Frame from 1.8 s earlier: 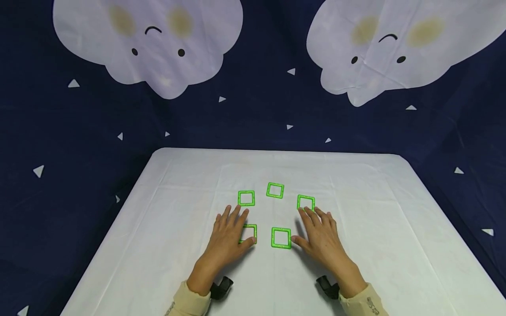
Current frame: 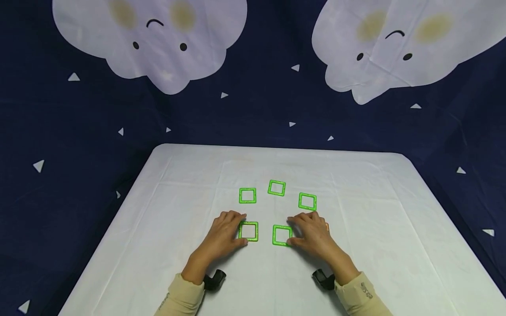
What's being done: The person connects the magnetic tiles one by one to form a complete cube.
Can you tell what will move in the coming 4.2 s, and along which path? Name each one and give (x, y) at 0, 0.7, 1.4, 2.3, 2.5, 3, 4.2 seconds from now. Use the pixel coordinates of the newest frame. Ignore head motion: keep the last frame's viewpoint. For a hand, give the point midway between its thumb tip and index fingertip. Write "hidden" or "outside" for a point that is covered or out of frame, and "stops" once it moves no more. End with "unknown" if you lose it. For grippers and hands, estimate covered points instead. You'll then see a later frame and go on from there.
green square magnetic tile: (282, 235) (282, 235) (282, 235) (285, 233) (285, 233) (286, 234) (291, 225)
left hand: (247, 229) (247, 231) (246, 232) (247, 234) (247, 234) (247, 235) (257, 232)
right hand: (288, 231) (288, 234) (289, 235) (291, 231) (291, 230) (292, 231) (298, 222)

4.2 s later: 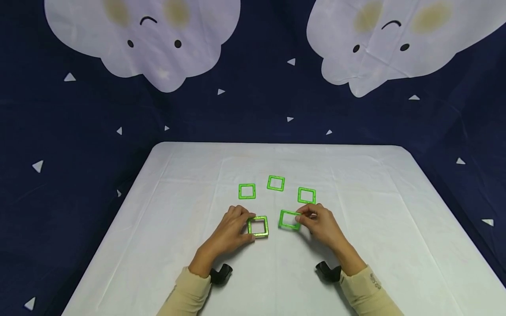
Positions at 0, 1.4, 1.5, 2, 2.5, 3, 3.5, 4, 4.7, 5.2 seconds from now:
green square magnetic tile: (258, 227) (276, 231) stops
green square magnetic tile: (290, 220) (286, 211) (284, 211) (278, 214) stops
left hand: (256, 227) (274, 230) (274, 230) (269, 230) (268, 230) (268, 230) (267, 220) (271, 214) stops
right hand: (297, 217) (293, 208) (291, 208) (285, 211) (282, 211) stops

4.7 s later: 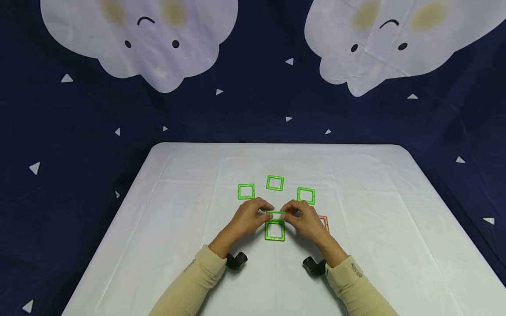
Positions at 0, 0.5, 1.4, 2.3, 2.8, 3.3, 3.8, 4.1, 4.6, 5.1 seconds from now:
green square magnetic tile: (275, 217) (275, 217) (272, 219) (267, 221) stops
left hand: (274, 213) (274, 214) (270, 219) (266, 219) (264, 222) stops
right hand: (281, 215) (282, 215) (299, 206) (313, 193) stops

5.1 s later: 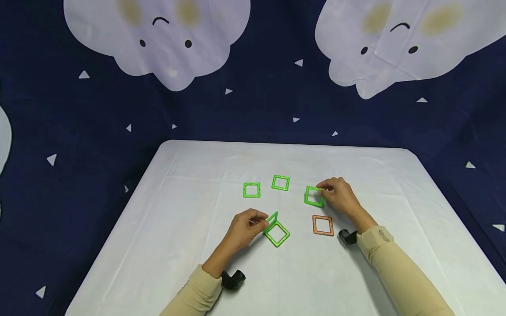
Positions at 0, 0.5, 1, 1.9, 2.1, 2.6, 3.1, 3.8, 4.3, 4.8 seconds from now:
green square magnetic tile: (315, 197) (314, 199) (315, 200) (308, 204) (304, 208) (294, 215) (290, 219) (286, 220) stops
right hand: (320, 190) (318, 195) (321, 197) (313, 201) (310, 205) (300, 212) (295, 216) (289, 217) stops

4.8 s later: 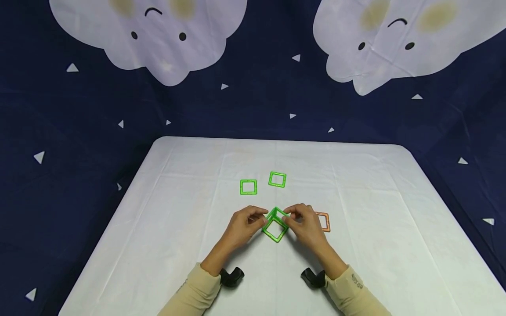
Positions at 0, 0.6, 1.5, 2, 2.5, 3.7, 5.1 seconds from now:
green square magnetic tile: (269, 218) (270, 221) (271, 223) (272, 224) (271, 226) (269, 231) (269, 234)
green square magnetic tile: (282, 218) (281, 216) (282, 214) (282, 213) (279, 213) (271, 217) (268, 218)
left hand: (268, 217) (272, 210) (279, 209) (278, 210) (274, 211) (268, 217) (266, 219)
right hand: (285, 216) (284, 214) (284, 212) (285, 210) (292, 201) (286, 175) (282, 175)

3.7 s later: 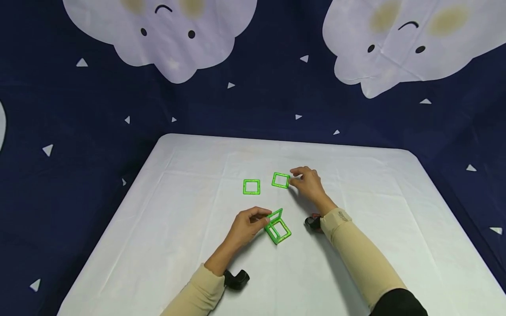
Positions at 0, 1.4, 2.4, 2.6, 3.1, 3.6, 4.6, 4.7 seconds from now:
green square magnetic tile: (281, 180) (281, 179) (281, 180) (281, 179) (284, 178) (289, 180) (291, 201) (291, 203)
right hand: (290, 176) (286, 175) (287, 175) (288, 174) (290, 174) (295, 177) (299, 200) (299, 202)

